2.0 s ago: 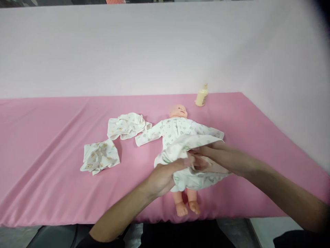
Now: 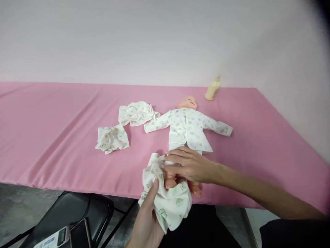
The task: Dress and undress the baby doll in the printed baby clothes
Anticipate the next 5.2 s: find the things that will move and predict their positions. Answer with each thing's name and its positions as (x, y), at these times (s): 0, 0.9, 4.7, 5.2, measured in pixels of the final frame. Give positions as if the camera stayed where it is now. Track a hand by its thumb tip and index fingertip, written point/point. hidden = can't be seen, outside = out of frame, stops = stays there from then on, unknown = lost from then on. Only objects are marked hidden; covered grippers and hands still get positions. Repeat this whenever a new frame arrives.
white printed baby pants: (166, 196) (169, 193) (175, 161) (181, 162)
baby doll: (186, 138) (185, 136) (187, 130) (187, 130)
right hand: (175, 171)/(164, 169) (182, 176)/(167, 172) (188, 178)/(194, 176) (217, 171)/(215, 175)

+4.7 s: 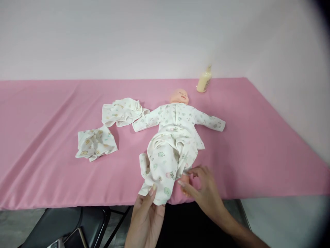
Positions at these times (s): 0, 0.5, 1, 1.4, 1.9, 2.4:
white printed baby pants: (168, 164) (174, 165) (177, 168) (177, 169) (179, 171) (179, 171)
left hand: (156, 184)/(153, 169) (154, 184)/(150, 171) (157, 186)/(154, 174) (158, 189)/(156, 177) (154, 208)/(154, 210) (192, 146)/(187, 138)
right hand: (182, 180)/(189, 176) (212, 170)/(209, 174) (204, 181)/(211, 163) (197, 179)/(192, 175) (212, 191)/(202, 183) (206, 202)/(191, 195)

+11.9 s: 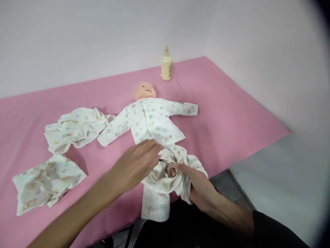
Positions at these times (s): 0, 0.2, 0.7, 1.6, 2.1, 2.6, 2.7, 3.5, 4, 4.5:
white printed baby pants: (169, 179) (166, 189) (168, 196) (167, 190) (175, 186) (179, 188) (180, 188) (177, 178) (173, 167) (170, 164)
left hand: (159, 157)/(163, 156) (162, 151)/(173, 152) (163, 166)/(177, 157) (173, 158)/(185, 148) (177, 168)/(182, 154) (172, 165)/(178, 155) (173, 164)/(178, 154) (175, 154)/(185, 150) (163, 131)/(175, 131) (157, 111)/(166, 111)
right hand: (174, 164)/(171, 167) (174, 180)/(168, 181) (176, 203)/(166, 192) (178, 201)/(175, 210) (194, 175)/(188, 169) (201, 182)/(195, 167) (200, 183)/(193, 167) (194, 170)/(189, 154) (193, 172)/(189, 157) (193, 186)/(184, 170)

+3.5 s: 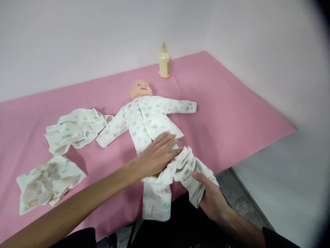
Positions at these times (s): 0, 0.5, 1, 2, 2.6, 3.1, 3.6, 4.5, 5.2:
white printed baby pants: (174, 179) (169, 168) (167, 164) (168, 165) (168, 170) (167, 171) stops
left hand: (172, 154)/(183, 150) (160, 131)/(172, 131) (154, 110)/(163, 110) (163, 125)/(161, 128) (157, 136)/(156, 135) (141, 152)/(139, 154) (130, 165)/(135, 157) (137, 160)/(137, 162) (136, 137)/(131, 146)
right hand: (191, 171)/(187, 155) (191, 173)/(187, 157) (190, 188)/(181, 170) (192, 192)/(183, 177) (222, 189)/(215, 184) (175, 134)/(170, 130) (177, 122)/(172, 121) unknown

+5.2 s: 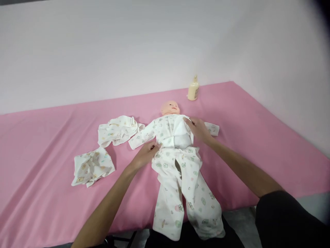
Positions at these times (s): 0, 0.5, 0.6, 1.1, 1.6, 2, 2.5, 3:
left hand: (162, 146)/(157, 153) (155, 129)/(153, 135) (155, 133)/(154, 136) (157, 153)/(158, 150) (150, 140)/(154, 140) (156, 128)/(154, 134) (152, 131)/(150, 134) (160, 164)/(158, 167)
right hand: (186, 119)/(196, 126) (194, 128)/(204, 135) (195, 130)/(202, 136) (192, 146)/(198, 149) (195, 134)/(194, 138) (191, 129)/(190, 131) (195, 122)/(195, 124) (199, 152)/(199, 151)

